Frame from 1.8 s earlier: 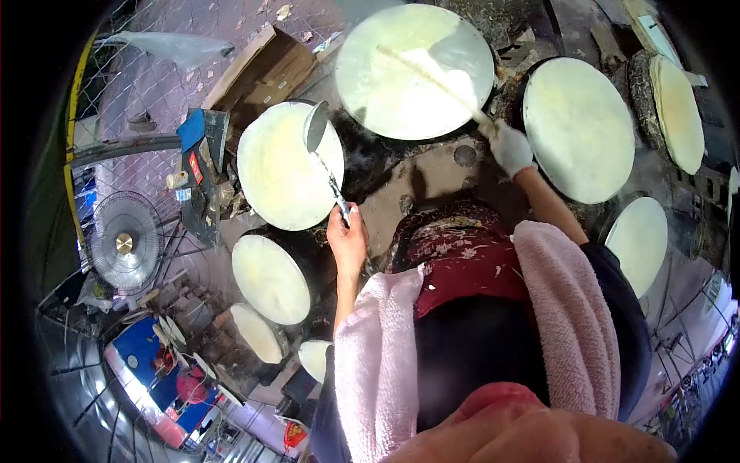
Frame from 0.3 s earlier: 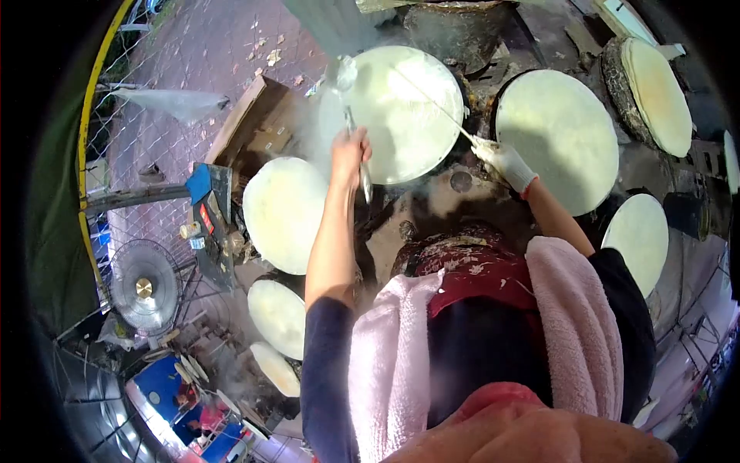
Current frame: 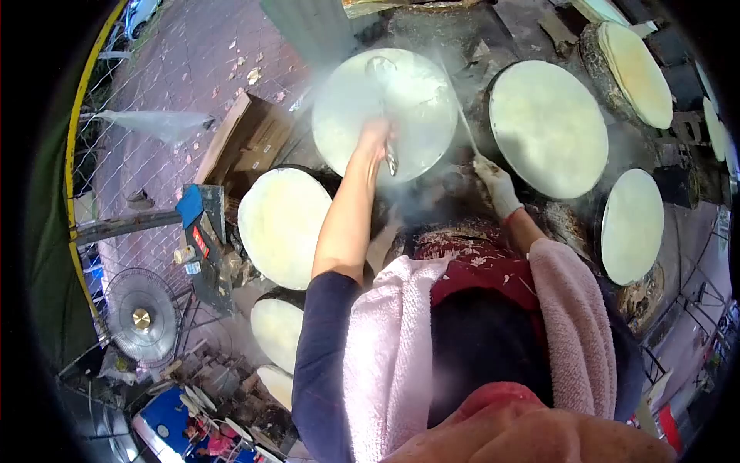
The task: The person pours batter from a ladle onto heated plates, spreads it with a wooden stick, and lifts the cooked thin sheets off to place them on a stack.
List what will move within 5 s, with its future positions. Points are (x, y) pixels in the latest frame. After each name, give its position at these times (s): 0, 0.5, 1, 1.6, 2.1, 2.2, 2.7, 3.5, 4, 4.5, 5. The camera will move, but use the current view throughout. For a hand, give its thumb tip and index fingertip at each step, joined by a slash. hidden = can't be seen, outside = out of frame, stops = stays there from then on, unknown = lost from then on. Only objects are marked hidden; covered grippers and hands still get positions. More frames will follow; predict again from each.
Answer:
metal ladle: (385, 113) (386, 145) (358, 162) (278, 329) (302, 396) (313, 404) (356, 440) (426, 461) (449, 461) outside outside
flat wooden spreading stick: (466, 125) (466, 145) (457, 142) (344, 195) (252, 249) (236, 242) (232, 256) (284, 361) (279, 420) outside (283, 439)
thin round cooked sheet: (283, 228) (283, 228) (283, 228) (283, 228) (283, 228) (296, 230) (292, 235) (308, 334) (325, 374) (254, 433) (252, 411)
left hand: (393, 114)/(395, 118) (399, 146)/(404, 148) (358, 185)/(371, 181) (286, 336)/(291, 333) (316, 405)/(312, 398) (326, 413)/(321, 406) (369, 449)/(360, 442) (433, 461)/(428, 458) (455, 462)/(450, 460) outside outside
right hand: (475, 167)/(475, 158) (467, 169)/(466, 156) (465, 155)/(462, 145) (397, 220)/(394, 194) (260, 219)/(255, 210) (246, 216)/(239, 206) (240, 224)/(231, 222) (264, 347)/(260, 355) (280, 414)/(276, 414) outside (267, 433)/(266, 435)

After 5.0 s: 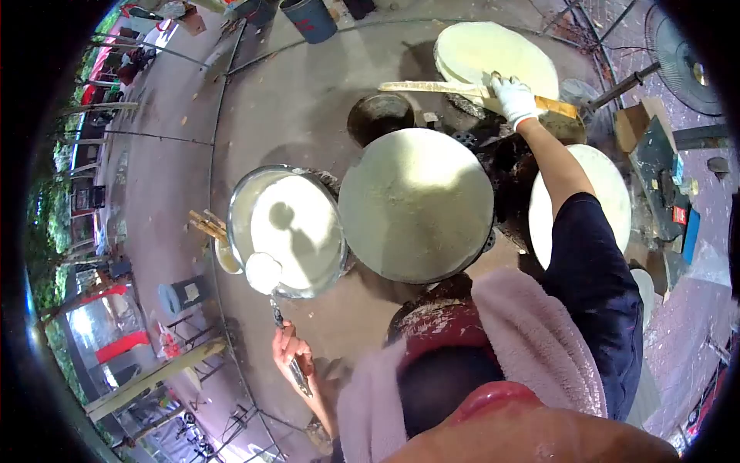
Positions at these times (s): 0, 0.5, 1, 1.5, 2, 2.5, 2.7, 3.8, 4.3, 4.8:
metal ladle: (276, 313) (277, 293) (311, 238) (323, 266) (292, 301) (222, 232) (230, 224) (601, 287) (604, 225) (599, 217)
flat wooden spreading stick: (474, 91) (467, 103) (411, 243) (373, 296) (340, 318) (416, 301) (440, 295) (587, 307) (597, 304) (585, 285)
thin round cooked sheet: (496, 64) (473, 88) stops
left hand: (275, 333)/(283, 323) (276, 309)/(286, 304) (300, 253)/(301, 253) (323, 276)/(323, 285) (289, 297)/(295, 303) (219, 228)/(228, 233) (244, 233)/(255, 239) (599, 292)/(595, 293) (586, 236)/(587, 235) (586, 233)/(584, 234)
right hand: (501, 89)/(498, 82) (494, 117)/(497, 103) (415, 306)/(429, 291) (385, 343)/(395, 330) (363, 361)/(365, 349) (412, 345)/(422, 333) (432, 347)/(441, 337) (563, 323)/(567, 326) (577, 311)/(575, 312) (576, 293)/(572, 292)

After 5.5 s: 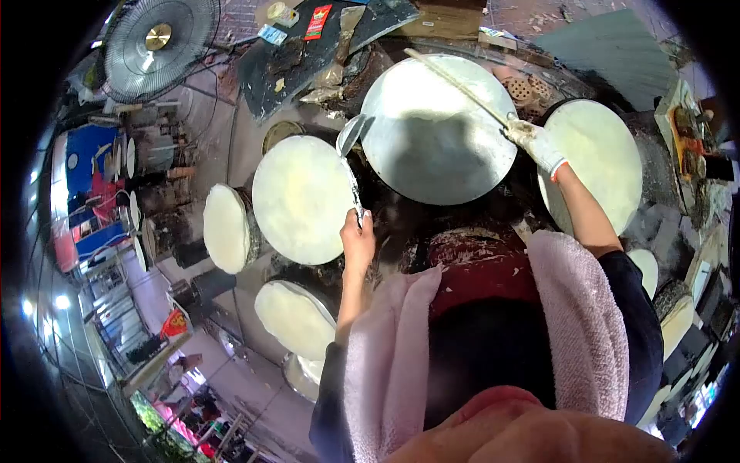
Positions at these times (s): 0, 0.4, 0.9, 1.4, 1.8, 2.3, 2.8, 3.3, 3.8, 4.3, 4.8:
metal ladle: (351, 179) (362, 202) (356, 165) (404, 217) (305, 233) (336, 235) (400, 211) (425, 194) (437, 184) (449, 150) (427, 157)
flat wooden spreading stick: (472, 96) (450, 93) (447, 111) (472, 174) (373, 181) (399, 200) (454, 208) (496, 158) (500, 136) (518, 183) (492, 196)
left hand: (366, 211)/(366, 216) (378, 228)/(372, 232) (365, 192)/(358, 196) (396, 251)/(389, 249) (318, 269)/(318, 268) (342, 273)/(343, 270) (405, 254)/(403, 253) (431, 241)/(428, 239) (439, 226)/(435, 228) (455, 172)/(452, 181) (432, 164)/(434, 171)
right hand: (515, 120)/(506, 120) (499, 121)/(491, 119) (497, 125)/(490, 119) (509, 206)/(500, 203) (373, 195)/(374, 201) (407, 222)/(417, 221) (477, 228)/(475, 225) (520, 196)/(530, 178) (514, 194)/(515, 180) (530, 204)/(520, 196) (482, 228)/(484, 213)

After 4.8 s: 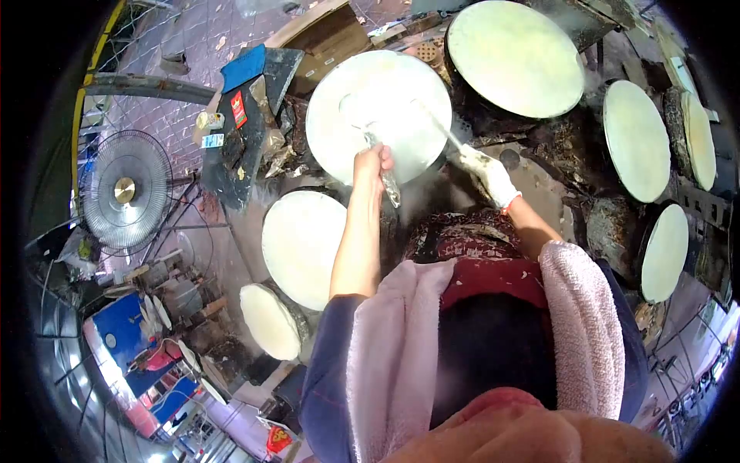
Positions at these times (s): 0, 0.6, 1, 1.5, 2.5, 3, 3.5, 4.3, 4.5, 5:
metal ladle: (371, 141) (323, 141) (441, 122) (655, 245) (680, 190) (678, 198) (676, 203) (665, 104) (643, 51) (615, 87)
flat wooden spreading stick: (447, 134) (408, 165) (531, 164) (666, 241) (639, 257) (622, 243) (648, 242) (633, 139) (624, 113) (666, 84)
thin round cooked sheet: (637, 140) (637, 140) (637, 140) (637, 140) (637, 140) (637, 140) (637, 140) (637, 140) (639, 142) (653, 137)
left hand: (380, 144)/(385, 148) (321, 153)/(333, 154) (444, 150)/(453, 161) (643, 252)/(646, 264) (673, 192)/(678, 203) (669, 201)/(676, 213) (668, 209)/(674, 220) (654, 106)/(667, 120) (635, 62)/(645, 79) (608, 92)/(618, 106)
right hand: (460, 165)/(454, 154) (443, 186)/(440, 169) (545, 221)/(547, 207) (648, 270)/(658, 269) (623, 304)/(637, 296) (617, 289)/(624, 281) (648, 284)/(655, 273) (637, 175)/(631, 161) (623, 149)/(644, 129) (677, 135)/(681, 127)

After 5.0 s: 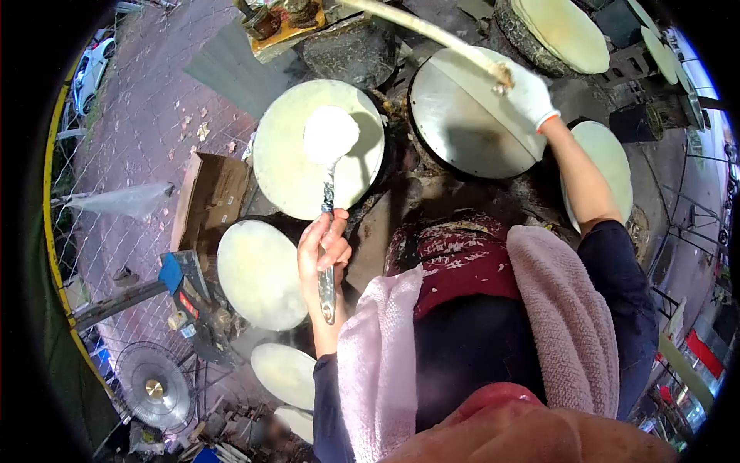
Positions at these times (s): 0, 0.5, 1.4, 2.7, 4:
metal ladle: (328, 194) (411, 143) (543, 83) (404, 106) (393, 171)
flat wooden spreading stick: (445, 38) (533, 32) (613, 44) (525, 116) (517, 101)
thin round cooked sheet: (491, 93) (553, 25) (555, 39) stops
left hand: (321, 215)/(341, 213) (405, 167)/(425, 169) (549, 104)/(552, 118) (414, 142)/(412, 146) (412, 201)/(408, 208)
right hand: (497, 86)/(499, 67) outside (607, 59)/(617, 65) (539, 159)/(539, 152) (537, 115)/(526, 111)

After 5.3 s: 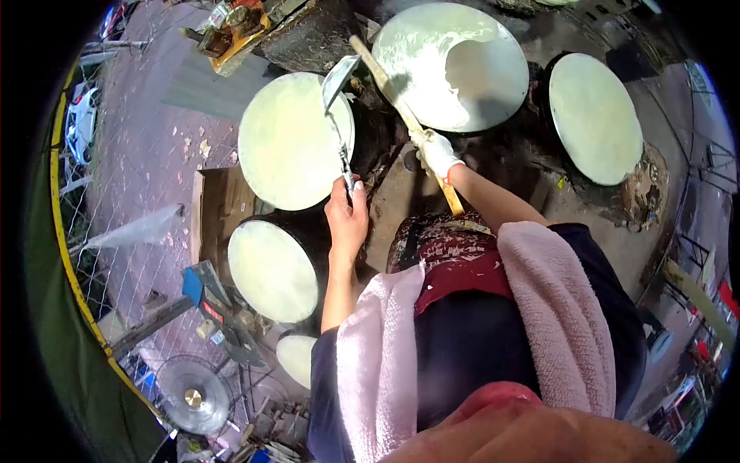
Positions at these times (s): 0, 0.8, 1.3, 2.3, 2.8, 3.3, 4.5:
metal ladle: (341, 145) (372, 158) (417, 145) (443, 122) (445, 88) (443, 72) (424, 68)
flat wooden spreading stick: (407, 116) (500, 94) (496, 99) (515, 82) (517, 76) (485, 97) (510, 180)
left hand: (358, 182)/(357, 181) (397, 198)/(399, 198) (445, 192)/(444, 192) (468, 169)/(467, 170) (460, 111)/(460, 120) (448, 81)/(451, 88) (409, 73)/(429, 82)
right hand: (416, 133)/(419, 138) (510, 130)/(509, 134) (526, 133)/(527, 125) (543, 126)/(537, 118) (544, 122)/(537, 117) (502, 151)/(496, 143) (524, 204)/(529, 187)

